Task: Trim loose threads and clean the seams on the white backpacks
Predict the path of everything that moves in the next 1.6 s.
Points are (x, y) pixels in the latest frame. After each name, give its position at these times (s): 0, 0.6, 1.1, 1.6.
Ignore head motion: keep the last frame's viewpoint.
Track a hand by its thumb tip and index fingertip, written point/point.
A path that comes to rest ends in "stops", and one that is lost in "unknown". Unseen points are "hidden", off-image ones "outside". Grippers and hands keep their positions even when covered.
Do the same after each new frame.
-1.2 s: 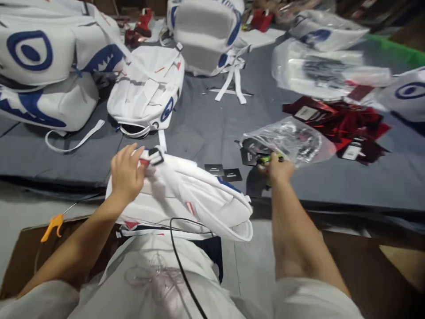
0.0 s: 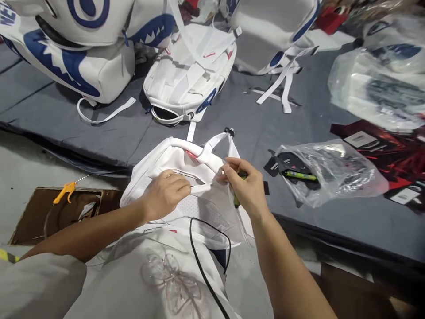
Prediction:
white backpack with blue trim: (186, 191) (199, 186) stops
green pen-shaped thread burner: (238, 191) (213, 195) (224, 188) (234, 182)
left hand: (184, 189)/(187, 195) (205, 167)/(222, 134) (199, 171)/(219, 141) (200, 157)/(208, 131)
right hand: (224, 165)/(223, 161) (211, 192)/(199, 180) (208, 192)/(197, 181) (205, 163)/(205, 164)

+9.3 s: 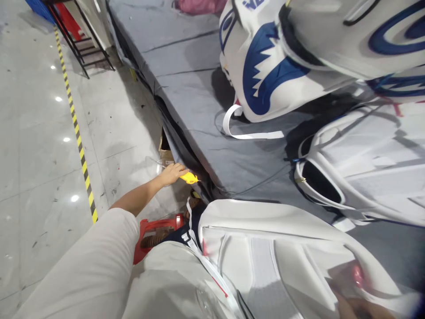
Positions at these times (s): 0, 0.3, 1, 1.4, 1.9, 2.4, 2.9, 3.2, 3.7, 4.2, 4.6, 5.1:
white backpack with blue trim: hidden hidden (303, 298) (274, 272) (299, 309) (294, 304) (301, 304) (304, 306) (305, 312) (275, 278) (270, 281) (277, 291)
orange air blow gun: (189, 177) (194, 173) (179, 166) stops
left hand: (181, 174)/(189, 171) (190, 165)/(192, 165) (171, 168)/(169, 158) (211, 189)/(218, 177) (310, 260)/(383, 252) (285, 250)/(393, 265) (302, 255)/(388, 261) (293, 252)/(391, 262) (296, 246)/(393, 267) (287, 236)/(371, 250) (287, 239)/(361, 248) (321, 265)/(377, 261)

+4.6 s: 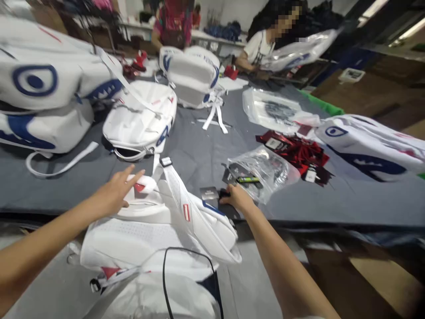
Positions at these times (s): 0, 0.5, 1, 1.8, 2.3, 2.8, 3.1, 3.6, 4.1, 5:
white backpack with blue trim: (156, 223) (155, 225) (139, 228) (139, 228) (139, 228) (144, 233) (143, 235) (144, 229) (150, 226) (316, 81)
green pen-shaped thread burner: hidden hidden hidden hidden hidden hidden hidden (171, 209) (178, 199) hidden
black label card: (224, 194) (229, 175) (180, 225) (182, 216) (171, 208) (149, 212) (138, 214) (130, 213) hidden hidden
left hand: (124, 200)/(141, 171) (132, 197)/(140, 172) (179, 212)/(178, 219) (170, 214)/(172, 216) (175, 211)/(168, 211) (133, 223)/(130, 210) (123, 226)/(123, 222) (114, 225)/(99, 205) (109, 222)/(101, 203) unknown
right hand: (221, 200)/(225, 192) (236, 179)/(234, 182) (191, 219)/(184, 213) (189, 208)/(193, 216) unknown

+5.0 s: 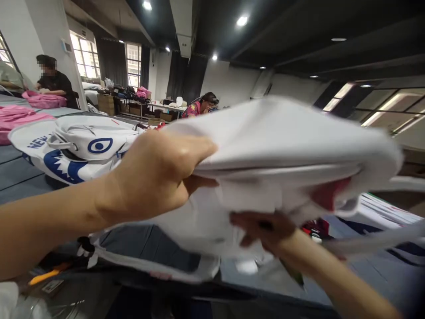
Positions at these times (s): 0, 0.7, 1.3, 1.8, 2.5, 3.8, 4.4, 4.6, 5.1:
white backpack with blue trim: (259, 177) (183, 132) stops
white backpack with blue trim: (149, 142) (149, 142) (186, 160) (173, 252) (178, 252) (191, 258) (167, 263) (167, 252) (144, 242)
green pen-shaped thread burner: hidden hidden hidden hidden hidden (202, 278) (209, 299) (208, 298) (188, 249)
left hand: (224, 162)/(209, 149) (192, 154)/(192, 147) (159, 193)/(159, 184) (189, 310)/(199, 292) (193, 301)/(196, 283) (211, 244)/(208, 233) (190, 241)/(181, 228) (183, 230)/(174, 216) (187, 225)/(184, 215)
right hand: (235, 210)/(230, 216) (224, 195)/(223, 197) (224, 240)/(220, 236) unknown

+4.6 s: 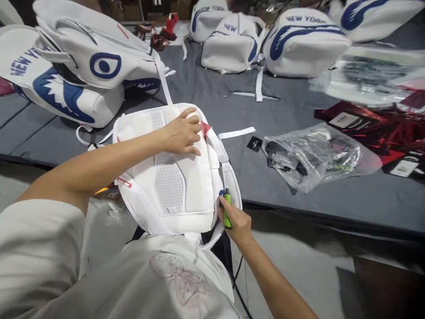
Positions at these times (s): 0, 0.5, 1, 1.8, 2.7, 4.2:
white backpack with blue trim: (169, 173) (177, 172) (179, 173) (166, 163) (164, 154) (167, 153)
green pen-shaped thread burner: (227, 209) (208, 173) (218, 173) (237, 171) (226, 159) (228, 158)
left hand: (201, 155)/(191, 143) (206, 151)/(204, 141) (200, 137)/(194, 131) (202, 166)/(198, 165) (199, 161)/(198, 168) (200, 158)/(198, 165)
right hand: (221, 206)/(218, 196) (204, 177)/(204, 162) unknown

